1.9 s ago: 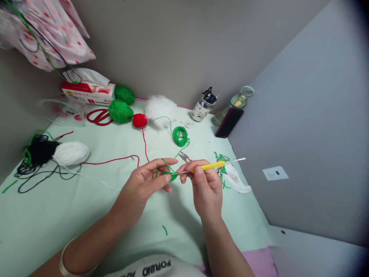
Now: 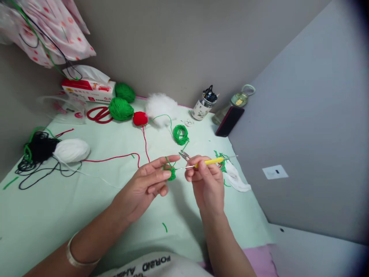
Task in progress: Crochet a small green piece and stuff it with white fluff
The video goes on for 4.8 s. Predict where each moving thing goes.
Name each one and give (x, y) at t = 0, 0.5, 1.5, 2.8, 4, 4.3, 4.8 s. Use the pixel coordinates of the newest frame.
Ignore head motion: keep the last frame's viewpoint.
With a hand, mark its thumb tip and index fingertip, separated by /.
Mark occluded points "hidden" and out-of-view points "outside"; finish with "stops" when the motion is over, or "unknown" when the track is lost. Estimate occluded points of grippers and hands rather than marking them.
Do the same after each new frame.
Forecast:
yellow-handled crochet hook: (210, 162) (206, 162) (208, 172) (201, 187) (206, 169) stops
right hand: (199, 160)/(190, 165) (194, 160)/(187, 167) (190, 168)/(181, 170) (179, 175)/(170, 172) (191, 166)/(182, 169) (189, 169)/(179, 169) (192, 166)/(183, 167)

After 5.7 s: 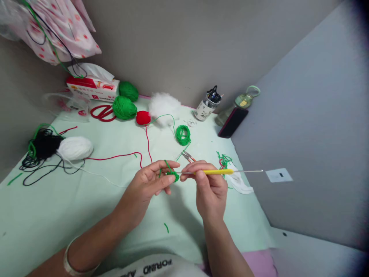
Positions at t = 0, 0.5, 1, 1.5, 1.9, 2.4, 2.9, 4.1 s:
yellow-handled crochet hook: (216, 172) (214, 175) (210, 164) (208, 196) (215, 173) (218, 174) (209, 165) (191, 199)
left hand: (177, 174)/(178, 167) (181, 174)/(175, 153) (180, 174)/(172, 152) (177, 176)/(164, 148) (179, 172)/(177, 155) (177, 168)/(177, 157) (177, 172)/(178, 163) (176, 171)/(175, 158)
right hand: (198, 171)/(190, 173) (197, 173)/(188, 175) (202, 162)/(194, 169) (185, 183)/(173, 179) (198, 170)/(189, 172) (199, 169)/(189, 170) (196, 163)/(188, 169) (177, 180)/(167, 175)

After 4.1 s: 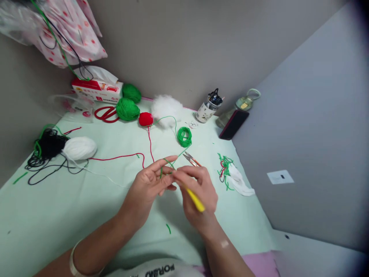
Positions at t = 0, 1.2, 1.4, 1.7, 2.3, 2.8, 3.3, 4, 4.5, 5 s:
yellow-handled crochet hook: (194, 199) (208, 193) (188, 215) (217, 188) (215, 176) (207, 167) (214, 182) (209, 179) (212, 174) (209, 167)
left hand: (179, 171)/(178, 158) (171, 176)/(173, 164) (175, 177)/(170, 157) (173, 173)/(174, 161) (172, 171)/(175, 163) (176, 173)/(177, 166) (175, 175)/(175, 165) (178, 174)/(181, 163) (177, 173)/(177, 161) (178, 176)/(181, 162)
right hand: (180, 180)/(171, 175) (187, 185)/(177, 183) (179, 189)/(168, 183) (194, 180)/(185, 178) (195, 173)/(186, 172) (195, 166)/(188, 171) (195, 177)/(185, 178) (191, 172)/(182, 173) (194, 172)/(187, 172) (198, 164)/(191, 168)

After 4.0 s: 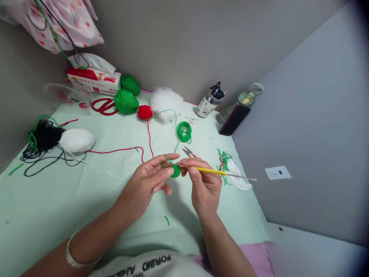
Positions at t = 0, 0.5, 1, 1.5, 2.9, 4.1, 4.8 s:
yellow-handled crochet hook: (210, 172) (213, 167) (209, 160) (208, 165) (207, 173) (209, 164) (212, 164)
left hand: (178, 167)/(181, 156) (177, 165)/(177, 154) (178, 169)/(181, 155) (175, 165)/(178, 156) (179, 169)/(181, 155) (175, 162)/(174, 146) (173, 163)/(176, 150)
right hand: (191, 165)/(182, 165) (194, 165)/(187, 165) (199, 157)/(192, 161) (190, 163)/(183, 164) (188, 166)/(179, 166) (191, 163)/(182, 163) (197, 160)/(190, 162)

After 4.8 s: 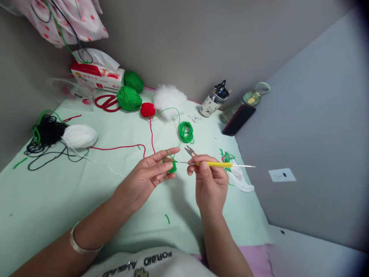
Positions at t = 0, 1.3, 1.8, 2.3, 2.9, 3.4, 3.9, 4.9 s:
yellow-handled crochet hook: (217, 165) (162, 172) (170, 168) (176, 152) (230, 151) (218, 155) (218, 151) (229, 152)
small green crochet piece: (172, 167) (146, 161) (158, 158) (158, 141) (192, 152) (182, 149) stops
left hand: (176, 161)/(179, 149) (154, 155)/(145, 152) (166, 155)/(157, 149) (159, 137)/(155, 128) (197, 144)/(191, 145) (185, 144)/(186, 133) (189, 150)/(188, 138) (185, 150)/(187, 137)

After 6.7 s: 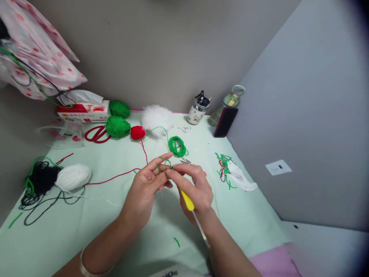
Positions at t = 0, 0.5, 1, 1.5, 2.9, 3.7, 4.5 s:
yellow-handled crochet hook: (188, 201) (204, 171) (211, 164) (203, 192) (210, 178) (193, 193) (207, 179)
small green crochet piece: (170, 169) (171, 172) (172, 173) (174, 175) (169, 172) (172, 177) (169, 172)
right hand: (178, 178)/(167, 173) (187, 170)/(180, 169) (197, 164)/(189, 168) (185, 177)/(175, 172) (188, 175)/(177, 173) (183, 174)/(173, 170) (188, 175)/(177, 174)

